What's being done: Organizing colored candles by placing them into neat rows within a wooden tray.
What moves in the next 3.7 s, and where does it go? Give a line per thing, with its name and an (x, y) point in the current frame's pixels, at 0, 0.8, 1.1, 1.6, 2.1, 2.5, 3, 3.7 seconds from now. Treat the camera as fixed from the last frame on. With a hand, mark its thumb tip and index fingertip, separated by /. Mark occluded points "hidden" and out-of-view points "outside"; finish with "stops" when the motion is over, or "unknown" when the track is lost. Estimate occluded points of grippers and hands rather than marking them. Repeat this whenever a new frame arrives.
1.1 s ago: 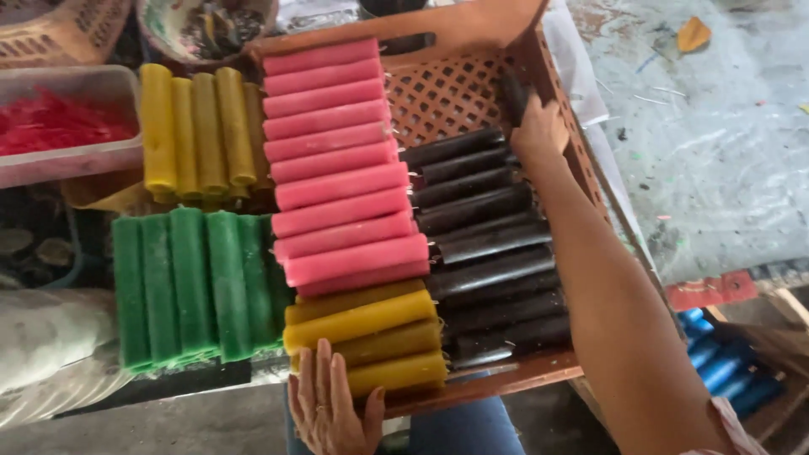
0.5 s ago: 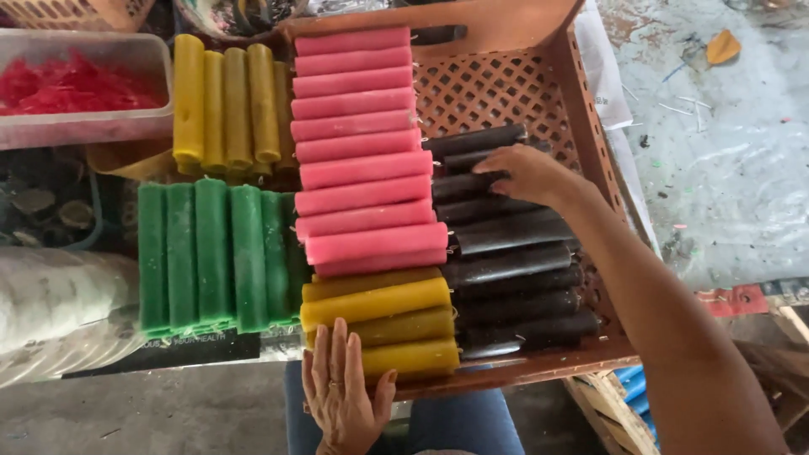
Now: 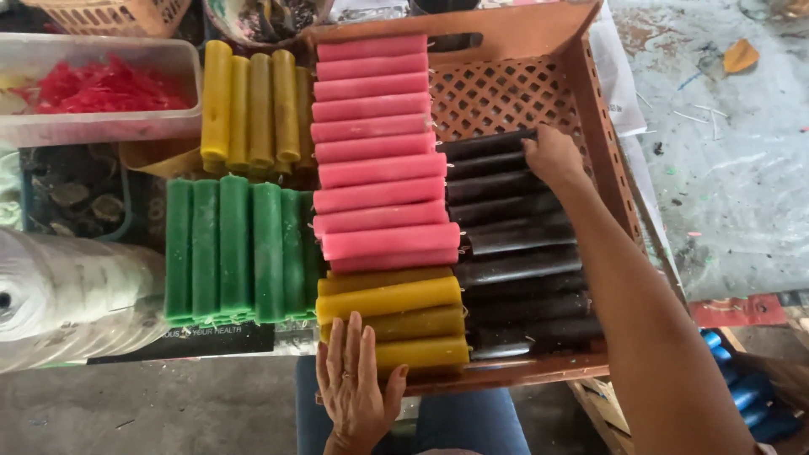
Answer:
black candle: (522, 235) (522, 235) (522, 235) (522, 235) (522, 235) (522, 235) (516, 218) (522, 238)
left hand: (403, 366)/(370, 328) (401, 366)/(371, 329) (400, 373)/(369, 335) (446, 410)/(420, 362) (413, 358)/(398, 316) (411, 359)/(400, 318) (414, 356)/(403, 317) (240, 312)/(193, 294)
right hand: (527, 138)/(539, 146) (487, 176)/(494, 136) (533, 291)/(540, 252) (467, 327)/(469, 295) (483, 313)/(475, 293) (551, 292)/(539, 294) (570, 212)/(564, 211) (577, 302)/(578, 284)

